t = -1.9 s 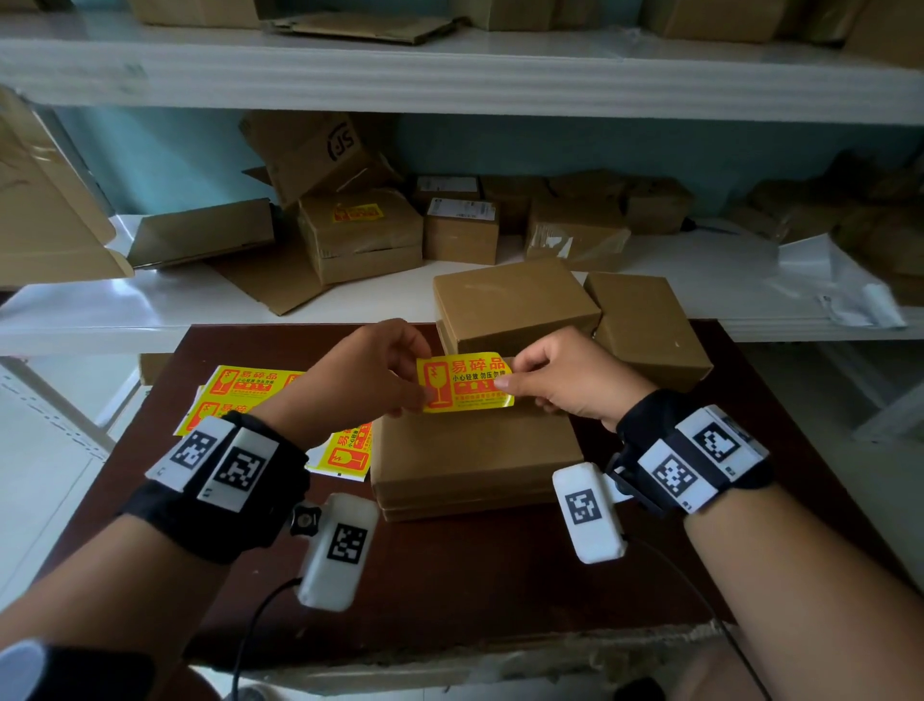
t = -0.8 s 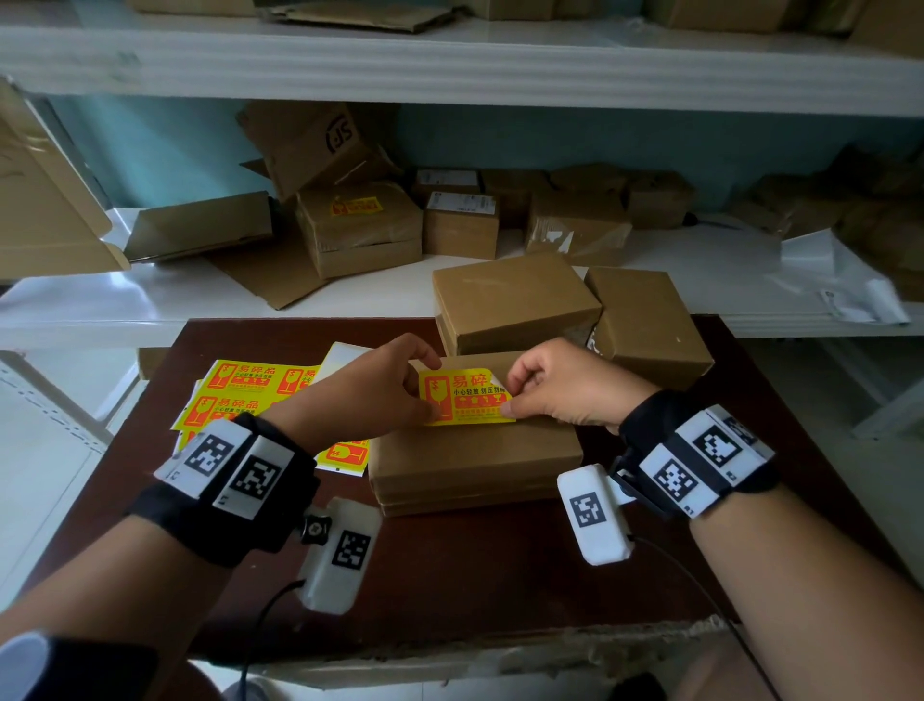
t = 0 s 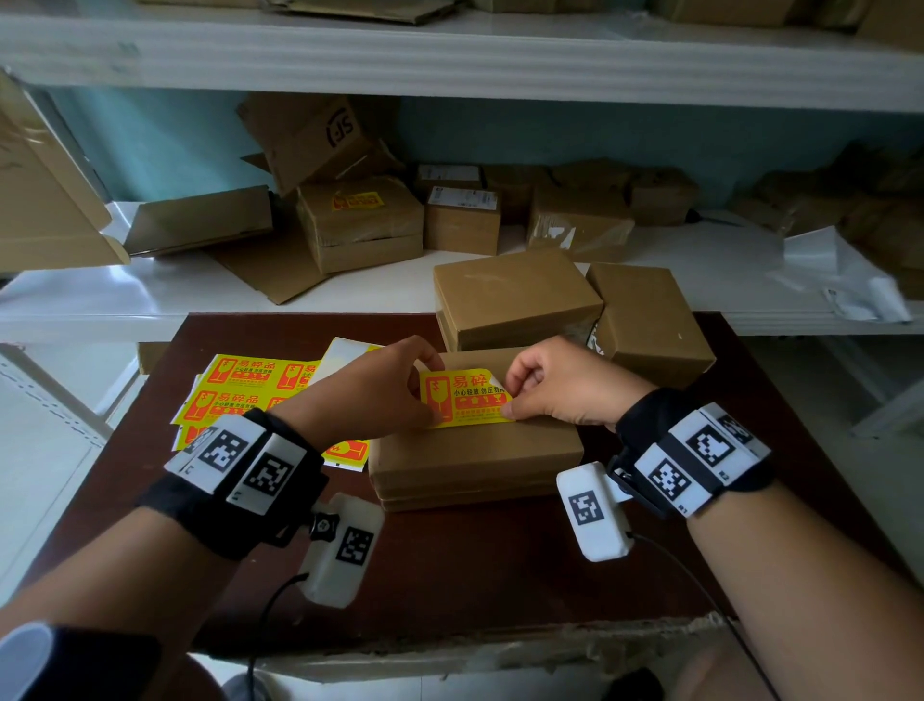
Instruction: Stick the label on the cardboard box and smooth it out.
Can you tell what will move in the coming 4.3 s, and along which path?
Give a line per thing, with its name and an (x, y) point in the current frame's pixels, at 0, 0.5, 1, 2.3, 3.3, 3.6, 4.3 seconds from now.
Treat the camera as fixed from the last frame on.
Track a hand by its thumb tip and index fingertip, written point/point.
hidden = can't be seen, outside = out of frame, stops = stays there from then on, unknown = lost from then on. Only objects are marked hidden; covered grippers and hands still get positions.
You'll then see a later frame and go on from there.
yellow fragile label: (466, 397) (464, 398) (463, 399) (462, 400) (467, 398) (466, 397) (456, 337)
cardboard box: (475, 442) (475, 442) (475, 442) (475, 442) (475, 432) (476, 429) (464, 341)
left hand: (441, 412)/(445, 369) (441, 415)/(444, 370) (439, 416)/(443, 359) (427, 424)/(432, 341) (415, 410)/(426, 328) (415, 401)/(394, 380) (439, 351)/(363, 256)
right hand: (497, 415)/(502, 398) (497, 418)/(501, 398) (494, 421)/(502, 391) (482, 424)/(503, 386) (519, 397)/(534, 346) (492, 396)/(538, 336) (486, 354)/(575, 280)

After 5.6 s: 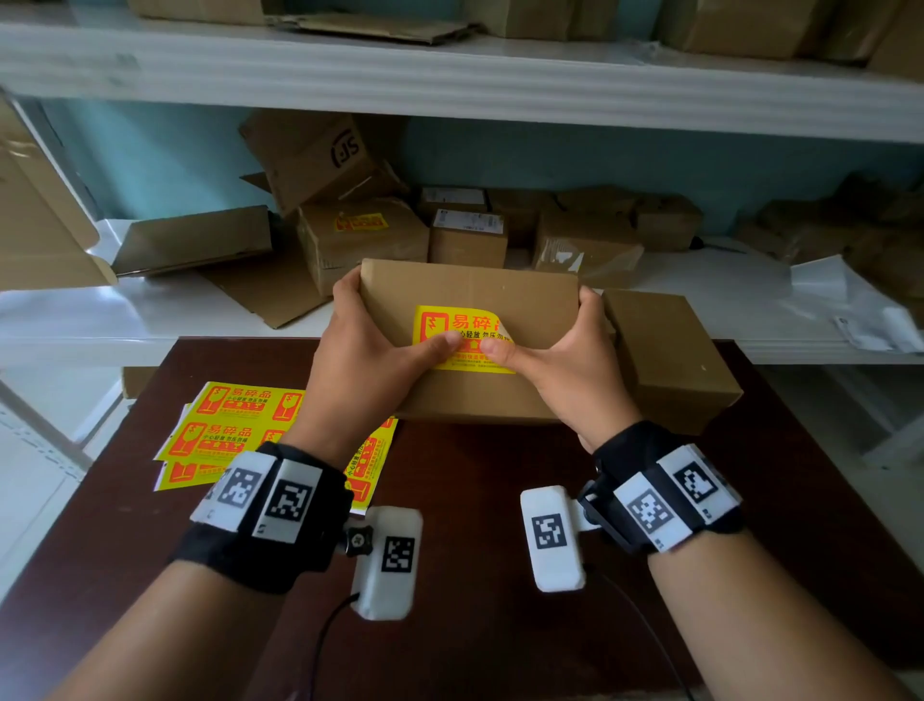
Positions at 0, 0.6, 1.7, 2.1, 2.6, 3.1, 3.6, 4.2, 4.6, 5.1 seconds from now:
yellow fragile label: (463, 338) (470, 344) (475, 347) (475, 308) (489, 300) (525, 306) (508, 307) (454, 309) (448, 339) (426, 354)
cardboard box: (471, 341) (473, 342) (481, 344) (474, 313) (481, 303) (506, 307) (496, 307) (457, 309) (461, 342) (447, 357)
left hand: (458, 332)/(369, 264) (456, 333)/(371, 265) (396, 291)/(377, 266) (411, 295)/(363, 249) (424, 303)/(361, 237) (472, 323)/(380, 241) (439, 319)/(373, 249) (379, 307)/(367, 263) (417, 315)/(348, 241) (424, 331)/(360, 261)
right hand: (474, 340)/(565, 282) (512, 321)/(557, 293) (497, 321)/(588, 282) (506, 302)/(574, 271) (542, 287)/(569, 274) (502, 301)/(614, 247) (528, 292)/(601, 254) (535, 312)/(579, 280) (513, 349)/(556, 300) (489, 365)/(533, 314)

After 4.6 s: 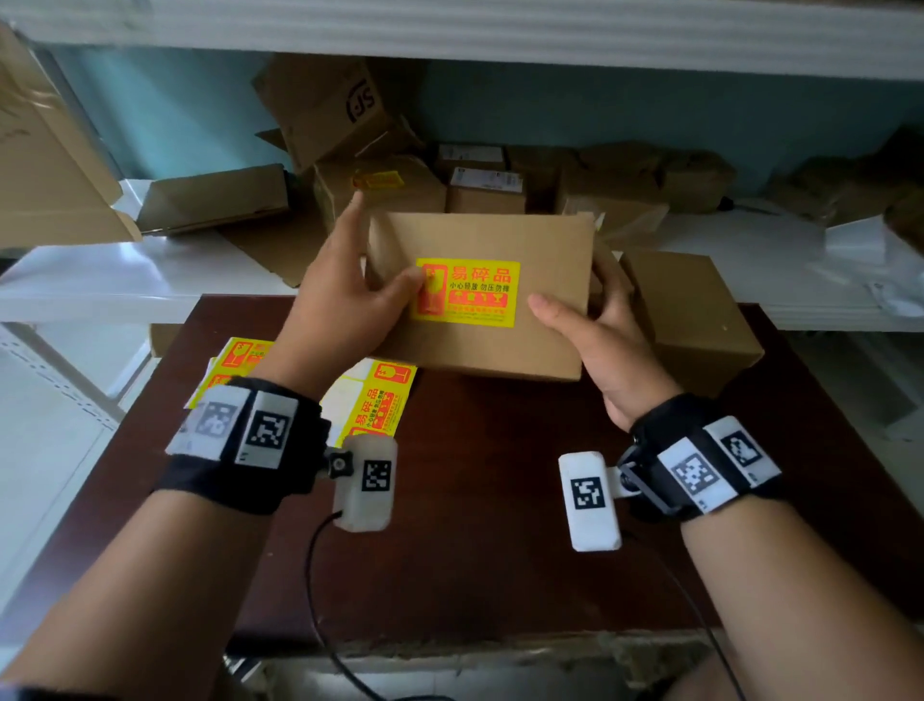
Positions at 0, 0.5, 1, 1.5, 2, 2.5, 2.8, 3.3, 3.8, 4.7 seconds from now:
yellow fragile label: (465, 292) (443, 307) (433, 319) (451, 303) (497, 314) (487, 306) (489, 306) (497, 286) (541, 285) (507, 272)
cardboard box: (478, 295) (463, 310) (450, 321) (464, 304) (504, 309) (495, 302) (496, 303) (500, 282) (530, 278) (504, 267)
left hand: (434, 265)/(365, 191) (441, 283)/(377, 213) (447, 280)/(372, 232) (418, 259)/(376, 240) (484, 297)/(398, 250) (474, 306)/(376, 245) (463, 315)/(403, 259) (436, 291)/(391, 211) (488, 317)/(420, 210) (446, 312)/(393, 203)
right hand: (530, 302)/(575, 254) (505, 319)/(551, 270) (484, 333)/(545, 275) (511, 319)/(561, 267) (530, 284)/(583, 277) (542, 277)/(604, 258) (500, 328)/(609, 254) (556, 297)/(609, 247) (509, 299)/(643, 221) (553, 296)/(628, 190)

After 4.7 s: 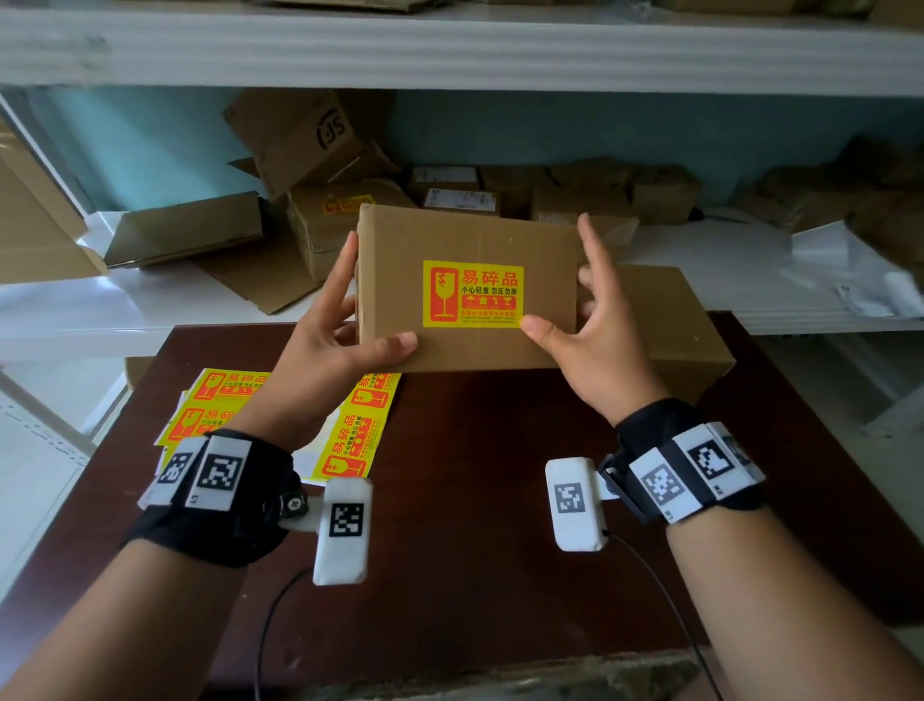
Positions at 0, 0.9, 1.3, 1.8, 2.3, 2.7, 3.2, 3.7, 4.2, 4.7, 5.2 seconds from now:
yellow fragile label: (474, 295) (499, 285) (533, 304) (526, 308) (532, 304) (535, 314) (499, 295) (448, 299) (446, 307) (427, 335) (435, 334)
cardboard box: (471, 290) (487, 281) (505, 295) (505, 298) (502, 293) (505, 298) (490, 283) (461, 297) (461, 305) (444, 331) (449, 331)
left hand: (413, 338)/(356, 232) (437, 339)/(363, 221) (483, 362)/(396, 236) (472, 362)/(395, 238) (479, 362)/(396, 234) (482, 374)/(407, 239) (432, 329)/(376, 233) (422, 306)/(367, 264) (382, 281)/(376, 274) (359, 279)/(347, 270) (372, 290)/(351, 265)
right hand: (521, 317)/(587, 211) (541, 293)/(601, 215) (492, 290)/(654, 215) (529, 284)/(624, 240) (520, 268)/(646, 220) (528, 280)/(624, 250) (578, 279)/(616, 256) (489, 341)/(544, 272) (474, 348)/(588, 246) (463, 367)/(555, 258) (472, 367)/(562, 261)

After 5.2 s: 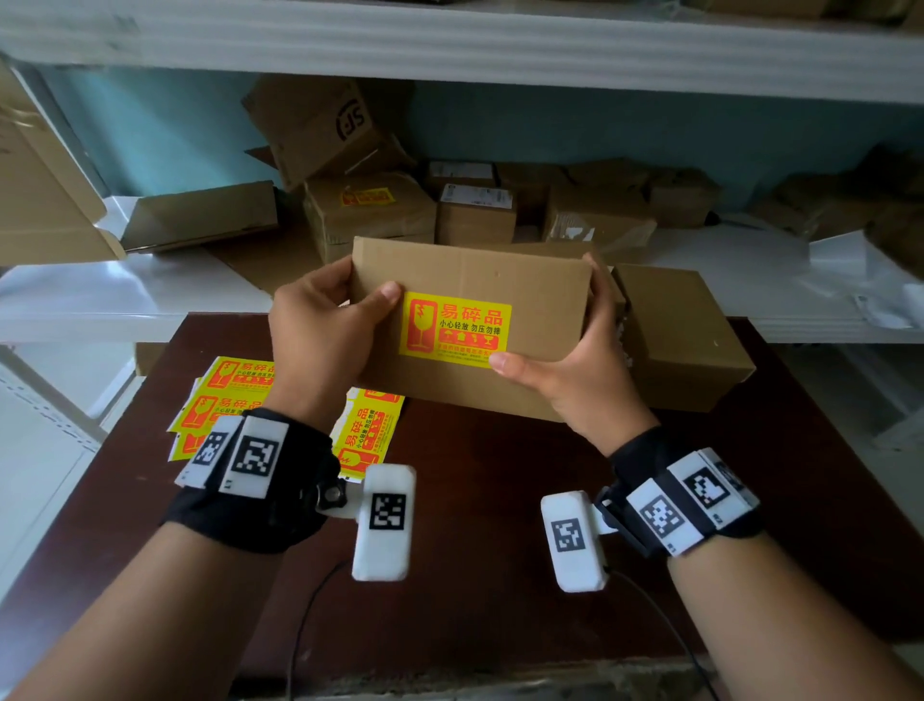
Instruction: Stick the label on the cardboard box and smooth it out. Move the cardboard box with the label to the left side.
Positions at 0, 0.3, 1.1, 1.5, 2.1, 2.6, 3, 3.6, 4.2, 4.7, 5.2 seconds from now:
yellow fragile label: (456, 330) (458, 334) (434, 274) (393, 282) (362, 299) (391, 303) (401, 304) (407, 299) stops
cardboard box: (471, 327) (469, 330) (439, 290) (401, 309) (369, 328) (405, 332) (409, 334) (411, 330) (427, 342) stops
cardboard box: (598, 269) (598, 269) (598, 269) (598, 269) (537, 292) (540, 293) (544, 315) (567, 330) (546, 369) (544, 368) (558, 383)
partly used sticker sheet: (364, 429) (364, 429) (364, 429) (364, 429) (364, 429) (364, 429) (364, 429) (364, 429) (338, 413) (313, 334) (397, 266)
left hand: (395, 283)/(373, 257) (411, 286)/(374, 269) (389, 292)/(366, 281) (360, 287)/(354, 279) (331, 297)/(312, 329) (372, 325)/(370, 319) (388, 328)/(349, 302) (356, 314)/(342, 300) (345, 414)/(290, 371) (299, 320)/(297, 314) (334, 263)/(314, 221)
right hand: (493, 364)/(587, 260) (496, 365)/(580, 268) (509, 315)/(521, 319) (463, 336)/(464, 353) (492, 360)/(506, 301) (520, 353)/(519, 292) (535, 342)/(532, 329) (559, 352)/(597, 289) (557, 371)/(544, 329) (537, 392)/(585, 314) (567, 405)/(590, 347)

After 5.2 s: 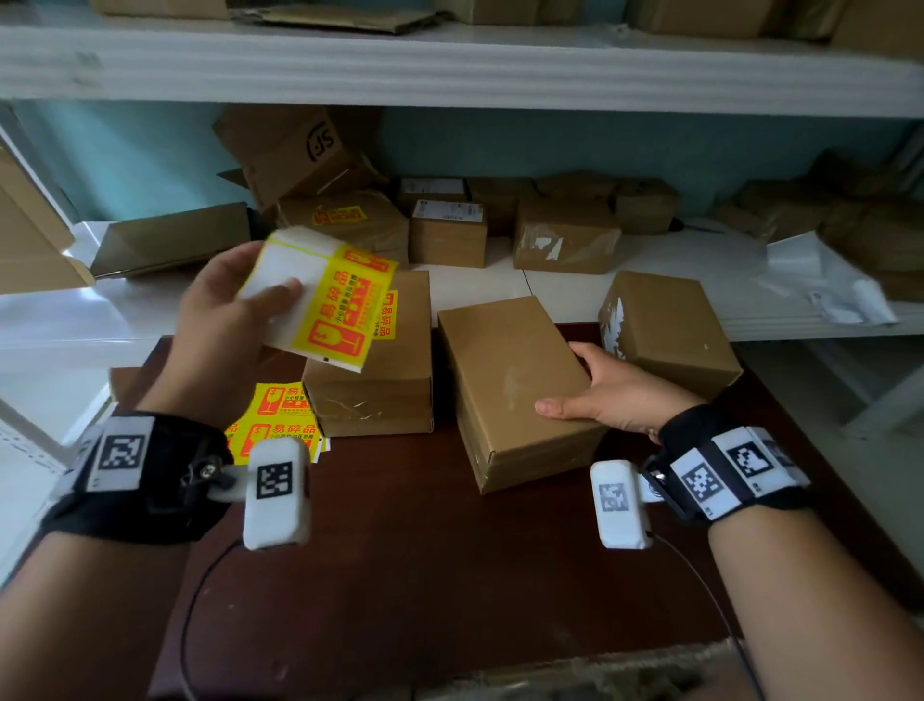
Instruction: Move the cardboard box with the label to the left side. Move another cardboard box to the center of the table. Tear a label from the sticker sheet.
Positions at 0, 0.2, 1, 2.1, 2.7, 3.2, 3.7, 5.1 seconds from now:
yellow fragile label: (385, 315) (385, 315) (385, 315) (359, 313) (400, 314) (379, 297) stops
cardboard box: (375, 373) (375, 373) (375, 373) (365, 347) (408, 342) (366, 305) stops
cardboard box: (520, 390) (524, 400) (536, 459) (466, 504) stops
partly used sticker sheet: (318, 296) (354, 331) (471, 357) (504, 428) (515, 402) (466, 386) (466, 311) (443, 327)
left hand: (300, 284)/(280, 244) (333, 310)/(324, 260) (441, 352)/(429, 300) (323, 370)/(326, 343) (380, 382)/(385, 343) (425, 352)/(423, 318) (413, 371)/(410, 322) (439, 326)/(447, 338)
right hand: (534, 411)/(557, 354) (555, 418)/(577, 336) (604, 442)/(578, 376) (526, 411)/(519, 405) (536, 374)/(523, 370) (506, 373)/(485, 354) (466, 342)/(466, 311) (442, 336)/(449, 336)

